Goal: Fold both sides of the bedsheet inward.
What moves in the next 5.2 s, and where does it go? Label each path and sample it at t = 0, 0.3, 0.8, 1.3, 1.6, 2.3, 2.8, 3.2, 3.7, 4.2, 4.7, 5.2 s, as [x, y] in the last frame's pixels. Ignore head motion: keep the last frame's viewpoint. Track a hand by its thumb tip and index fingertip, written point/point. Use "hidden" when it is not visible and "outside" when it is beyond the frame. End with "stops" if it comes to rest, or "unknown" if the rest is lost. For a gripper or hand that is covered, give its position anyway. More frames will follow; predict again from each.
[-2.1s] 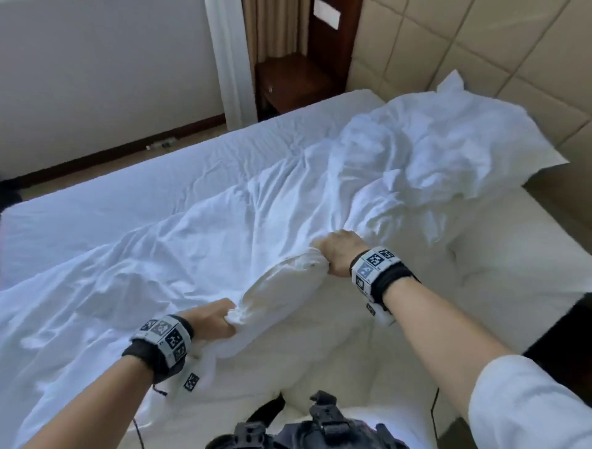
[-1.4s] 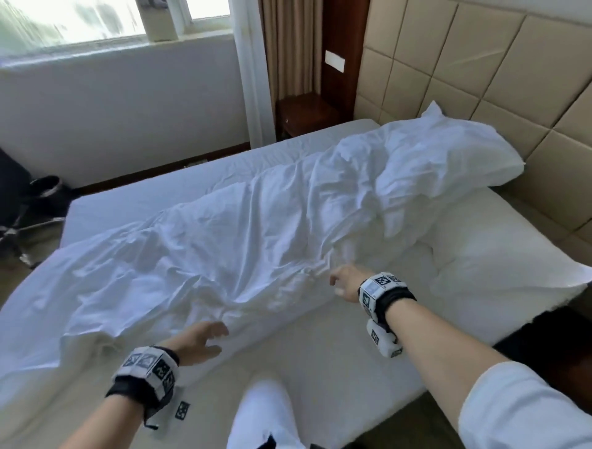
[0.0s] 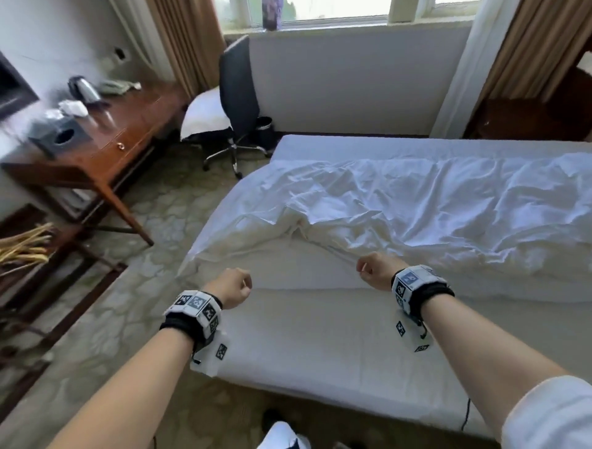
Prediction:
white duvet: [416, 213] [416, 213] [416, 213] [416, 213] [312, 198] [305, 194] [415, 220] stops
left hand: [245, 289]/[251, 290] [212, 286]/[216, 286] [204, 252]/[205, 230] [241, 241]/[241, 210] [255, 252]/[256, 222] [224, 225]/[224, 228] [189, 259]/[198, 253] [225, 242]/[230, 247] [357, 270]/[360, 280] [512, 294]/[511, 307] outside [559, 241]/[558, 226]
right hand: [365, 271]/[360, 272] [312, 264]/[306, 266] [267, 246]/[269, 228] [281, 240]/[277, 212] [287, 253]/[285, 226] [259, 231]/[266, 234] [245, 244]/[246, 251] [300, 255]/[298, 261] [481, 327]/[474, 329] outside outside outside

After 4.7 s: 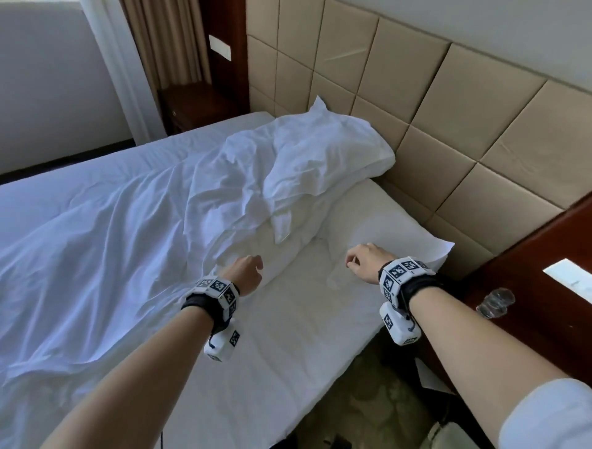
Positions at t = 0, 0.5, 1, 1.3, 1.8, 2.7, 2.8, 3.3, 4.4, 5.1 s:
white duvet: [157, 245] [157, 245] [157, 245] [156, 263] [177, 255] [169, 243] [169, 243] [169, 243] [152, 268] [8, 334]
left hand: [252, 269]/[261, 266] [229, 253]/[224, 235] [243, 241]/[240, 231] [246, 251]/[247, 250] [278, 263]/[279, 268] outside/[163, 448] outside outside outside outside
right hand: [353, 262]/[347, 267] [295, 224]/[287, 219] [290, 216]/[286, 214] [304, 214]/[297, 219] [329, 221]/[327, 224] [223, 313]/[231, 318] [204, 345]/[213, 352] [166, 422]/[172, 422] [69, 394]/[75, 377] [89, 387]/[95, 395]

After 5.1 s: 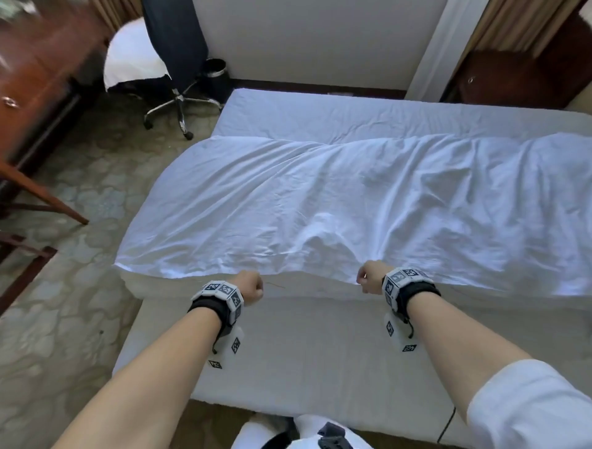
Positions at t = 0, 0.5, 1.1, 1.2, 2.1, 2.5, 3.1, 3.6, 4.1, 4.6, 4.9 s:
white duvet: [388, 213] [388, 213] [388, 213] [388, 213] [388, 213] [388, 213] [388, 213] [388, 213] [388, 213] [388, 213] [185, 199]
left hand: [255, 293]/[255, 302] [166, 314]/[174, 317] outside outside outside outside outside [30, 88]/[35, 94] [58, 117]/[60, 124] [138, 168]/[152, 168] [171, 200]/[180, 193]
right hand: [367, 282]/[364, 289] [264, 279]/[268, 288] [74, 347]/[77, 357] [65, 346]/[71, 352] outside outside [24, 125]/[24, 131] [28, 126]/[33, 130] [15, 168]/[27, 172] [110, 216]/[127, 215] [147, 229]/[161, 226]

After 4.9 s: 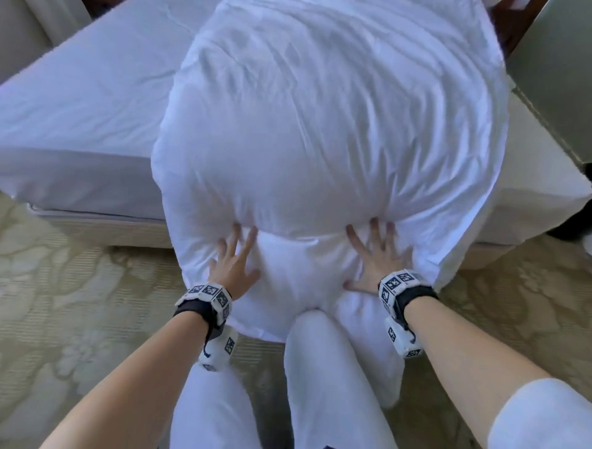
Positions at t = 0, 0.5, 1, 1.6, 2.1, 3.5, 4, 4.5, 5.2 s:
white duvet: [338, 111] [330, 136] [338, 129] [338, 142] [348, 70] outside outside outside outside
left hand: [257, 273]/[255, 231] [227, 274]/[183, 244] [244, 282]/[226, 273] [229, 278]/[232, 271] [246, 121]/[252, 167] outside outside outside outside
right hand: [343, 287]/[349, 228] [344, 278]/[344, 223] [336, 281]/[341, 231] [330, 292]/[339, 251] [389, 434]/[409, 236] outside outside outside outside

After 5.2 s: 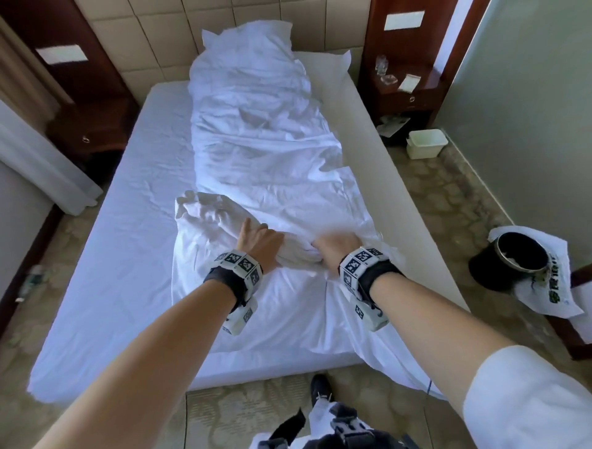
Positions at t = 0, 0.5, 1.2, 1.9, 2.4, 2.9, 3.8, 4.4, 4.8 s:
white duvet: [273, 190] [283, 182] [246, 184] [211, 147] [229, 108] [241, 93] [244, 112] [252, 126] [257, 136]
left hand: [283, 262]/[280, 236] [238, 235]/[257, 229] [243, 257]/[254, 214] [157, 133]/[170, 132] [156, 60]/[171, 60] [212, 103]/[217, 97] [236, 162]/[221, 131] [245, 166]/[231, 146] [249, 173]/[236, 155]
right hand: [331, 255]/[323, 256] [392, 260]/[387, 266] [335, 256]/[330, 257] [280, 106]/[273, 111] [266, 35]/[259, 43] [276, 97]/[274, 99] [286, 141]/[305, 117] [281, 157]/[291, 137] [284, 166]/[296, 156]

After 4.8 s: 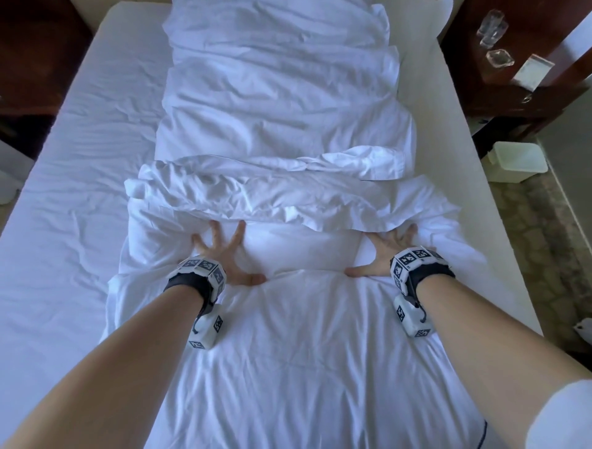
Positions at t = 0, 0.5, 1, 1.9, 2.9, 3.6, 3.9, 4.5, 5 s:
white duvet: [296, 213] [301, 237] [300, 259] [306, 241] [298, 196] stops
left hand: [267, 281]/[242, 221] [276, 376]/[238, 304] [265, 415]/[220, 339] [253, 318]/[219, 291] [278, 238]/[258, 181] [266, 257]/[248, 214] [253, 300]/[235, 286] outside unknown
right hand: [342, 278]/[361, 234] [364, 357]/[392, 292] [368, 387]/[416, 328] [368, 319]/[407, 276] [326, 228]/[348, 181] [334, 244]/[353, 200] [334, 273]/[346, 264] outside outside

